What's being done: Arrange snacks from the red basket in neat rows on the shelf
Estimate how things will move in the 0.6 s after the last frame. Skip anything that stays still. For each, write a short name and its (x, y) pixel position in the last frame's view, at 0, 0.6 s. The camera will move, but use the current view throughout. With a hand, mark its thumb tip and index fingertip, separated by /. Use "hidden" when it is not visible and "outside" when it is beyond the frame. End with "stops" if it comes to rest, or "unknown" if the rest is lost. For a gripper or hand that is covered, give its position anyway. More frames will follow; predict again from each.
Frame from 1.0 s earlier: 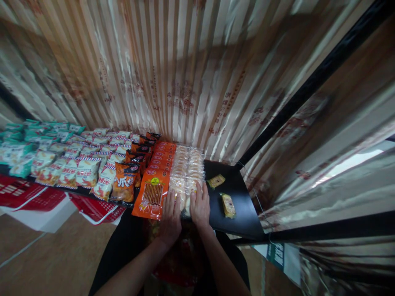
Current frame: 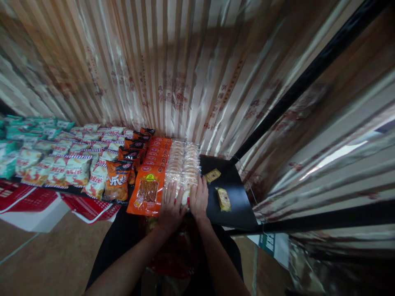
left hand: (186, 204)/(183, 189) (181, 217)/(178, 200)
right hand: (195, 186)/(199, 176) (192, 206)/(202, 197)

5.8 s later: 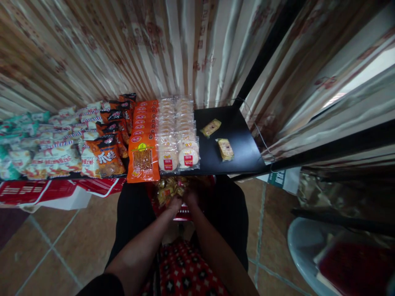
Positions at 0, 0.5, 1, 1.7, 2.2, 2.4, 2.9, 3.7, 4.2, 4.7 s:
white rice cracker packet with red label: hidden hidden (177, 194) (170, 196) (172, 200) (174, 200) (175, 201) (183, 205) (186, 207) (184, 204)

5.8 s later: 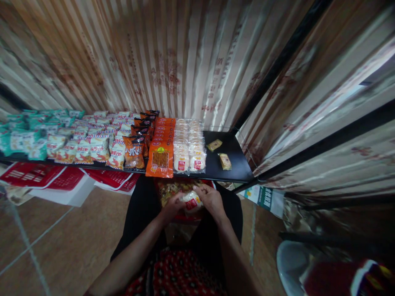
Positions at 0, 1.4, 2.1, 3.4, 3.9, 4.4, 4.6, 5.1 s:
white rice cracker packet with red label: (192, 201) (189, 177) (183, 170) (185, 164) stops
left hand: (187, 204)/(190, 198) (182, 180)/(182, 176) (178, 180)/(179, 173) (186, 167)/(177, 156) (186, 166)/(180, 155) (187, 165)/(183, 154) (187, 165)/(183, 154) (186, 168)/(182, 157)
right hand: (194, 187)/(199, 196) (194, 179)/(194, 178) (190, 172)/(191, 171) (194, 169)/(194, 166) (197, 153)/(199, 145) (197, 154)/(199, 147) (198, 154)/(199, 147) (197, 163)/(208, 154)

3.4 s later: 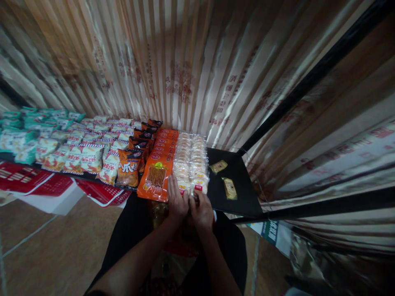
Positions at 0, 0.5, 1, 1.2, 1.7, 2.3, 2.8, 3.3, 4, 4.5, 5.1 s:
left hand: (184, 192)/(175, 178) (184, 191)/(178, 177) (185, 189)/(182, 176) (185, 189)/(182, 176) (184, 193)/(181, 180) (187, 191)/(185, 178) (187, 195)/(184, 182) (186, 207)/(184, 194) (196, 209)/(199, 196) (199, 208)/(202, 196) (186, 194)/(188, 181)
right hand: (192, 196)/(193, 192) (198, 176)/(201, 167) (199, 177)/(201, 168) (199, 177)/(201, 168) (197, 188)/(211, 178) (198, 184)/(209, 172) (199, 184)/(213, 175) (190, 199)/(193, 190) (203, 197)/(210, 188) (205, 194)/(209, 186) (197, 190)/(203, 179)

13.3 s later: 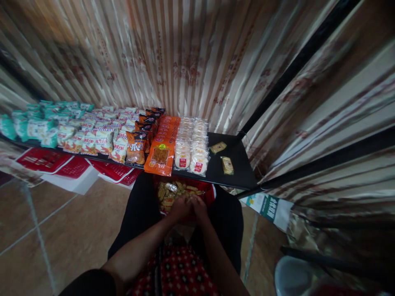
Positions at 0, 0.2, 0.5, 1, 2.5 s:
small yellow snack packet: (189, 198) (192, 197) (193, 196) (203, 194) (222, 181)
left hand: (191, 201)/(191, 201) (193, 201)/(194, 197) (192, 201)/(192, 192) (197, 200)/(201, 190) (215, 183)/(213, 169)

